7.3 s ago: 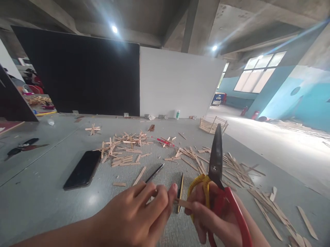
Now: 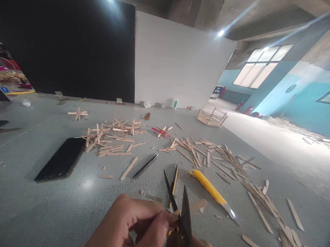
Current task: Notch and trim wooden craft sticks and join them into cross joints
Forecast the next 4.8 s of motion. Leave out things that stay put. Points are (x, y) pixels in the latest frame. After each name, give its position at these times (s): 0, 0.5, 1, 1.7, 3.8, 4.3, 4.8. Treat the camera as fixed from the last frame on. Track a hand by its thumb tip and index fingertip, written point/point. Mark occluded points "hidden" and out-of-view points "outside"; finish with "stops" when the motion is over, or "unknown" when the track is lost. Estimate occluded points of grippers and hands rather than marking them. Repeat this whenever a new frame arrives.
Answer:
red and yellow handled scissors: hidden hidden (195, 202) (202, 172) (212, 175) stops
notched wooden craft stick: hidden hidden (133, 138) (156, 161) (139, 235) stops
notched wooden craft stick: hidden hidden hidden hidden (175, 182) (173, 191) hidden
plain wooden craft stick: hidden hidden hidden hidden hidden (124, 144) (132, 161)
slim gold and black utility knife: (174, 185) (174, 185) (174, 185) (174, 185) (174, 185) (173, 220) (170, 210)

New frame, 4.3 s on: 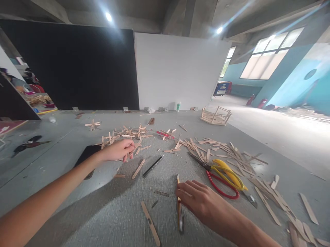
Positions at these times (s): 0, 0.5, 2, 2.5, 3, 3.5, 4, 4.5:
notched wooden craft stick: (178, 187) hidden (174, 191) (176, 189) (177, 188) (177, 189) (184, 176) (186, 179)
slotted wooden craft stick: hidden hidden hidden (126, 146) (143, 142) (154, 157) (156, 155) (157, 165)
plain wooden craft stick: (133, 148) (141, 162) (142, 166) stops
black pen: (153, 165) (153, 165) (123, 186) (134, 186) stops
slim gold and black utility knife: (179, 211) (176, 204) stops
left hand: (138, 154)/(137, 152) (140, 163)/(140, 161) (155, 183)/(156, 183) (132, 149)/(132, 144) (141, 145)/(146, 146) (150, 162)/(158, 152) (156, 155)/(154, 168) (153, 167)/(155, 175)
right hand: (182, 198)/(182, 203) (195, 176)/(191, 178) (183, 187)/(177, 190) (183, 186)/(178, 190) (184, 187)/(179, 190) (184, 186)/(179, 191) (193, 185)/(187, 178) (192, 183)/(184, 178)

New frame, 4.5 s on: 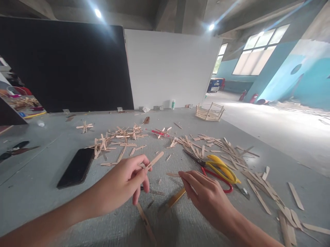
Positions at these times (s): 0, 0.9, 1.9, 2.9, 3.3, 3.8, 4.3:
notched wooden craft stick: (180, 176) (180, 182) (179, 198) (185, 197) (188, 196) (185, 198) (183, 198)
slotted wooden craft stick: (151, 165) (147, 160) (154, 178) (157, 173) (158, 182) (165, 190) (167, 189)
left hand: (147, 168)/(149, 175) (150, 167)/(140, 182) (175, 193)/(158, 196) (159, 172)/(163, 183) (156, 180)/(162, 175) (164, 197)/(171, 186) (160, 194)/(172, 185)
right hand: (186, 180)/(178, 176) (195, 190)/(185, 184) (184, 210)/(182, 194) (183, 199)/(178, 199) (180, 194)/(180, 197) (177, 197)/(180, 199) (175, 198)/(182, 202)

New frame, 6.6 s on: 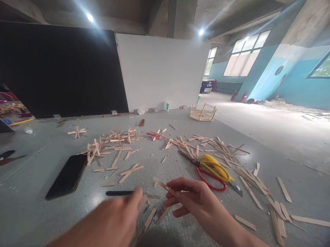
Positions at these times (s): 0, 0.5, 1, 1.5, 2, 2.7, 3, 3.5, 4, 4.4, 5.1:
notched wooden craft stick: (170, 191) (166, 204) (167, 204) (168, 202) (169, 200) (169, 204) (168, 207) (167, 203) (165, 199) (164, 203) (164, 207)
slotted wooden craft stick: hidden (146, 190) (149, 192) (152, 188) (154, 187) (156, 194) (158, 201) (163, 199) (160, 196) (163, 202) (163, 205)
right hand: (175, 189)/(168, 188) (172, 208)/(166, 208) (172, 210)/(163, 211) (173, 207)/(165, 206) (171, 208)/(166, 205) (168, 211)/(167, 209) (167, 216)/(166, 213) (169, 207)/(165, 196) (171, 201)/(167, 205) (170, 205)/(168, 208) (168, 208)/(168, 211)

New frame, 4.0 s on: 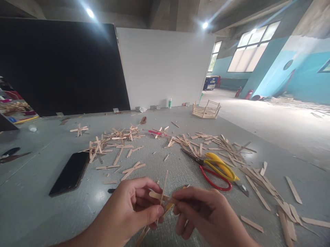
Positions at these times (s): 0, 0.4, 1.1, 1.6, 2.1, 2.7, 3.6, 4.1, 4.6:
notched wooden craft stick: (143, 235) (143, 235) (143, 235) (143, 235) (162, 210) (182, 185) (186, 176) (180, 190) (172, 204)
notched wooden craft stick: (167, 199) (167, 203) (167, 207) (161, 193) (154, 182) (154, 180) (160, 197) (173, 234) (174, 229)
slotted wooden craft stick: (162, 196) (165, 202) (165, 205) (158, 191) (152, 180) (151, 179) (156, 194) (168, 222) (167, 219)
left hand: (167, 208)/(161, 198) (170, 218)/(162, 204) (172, 226)/(161, 209) (162, 193)/(160, 185) (156, 180)/(154, 176) (155, 179)/(154, 175) (161, 194)/(160, 188) (176, 227)/(170, 213) (173, 216)/(168, 205)
right hand: (174, 202)/(170, 205) (173, 206)/(170, 208) (171, 209)/(171, 212) (179, 195)/(172, 185) (154, 243)/outside (178, 186)/(171, 189) (184, 174)/(176, 180) (176, 189)/(174, 196) (175, 204)/(173, 208)

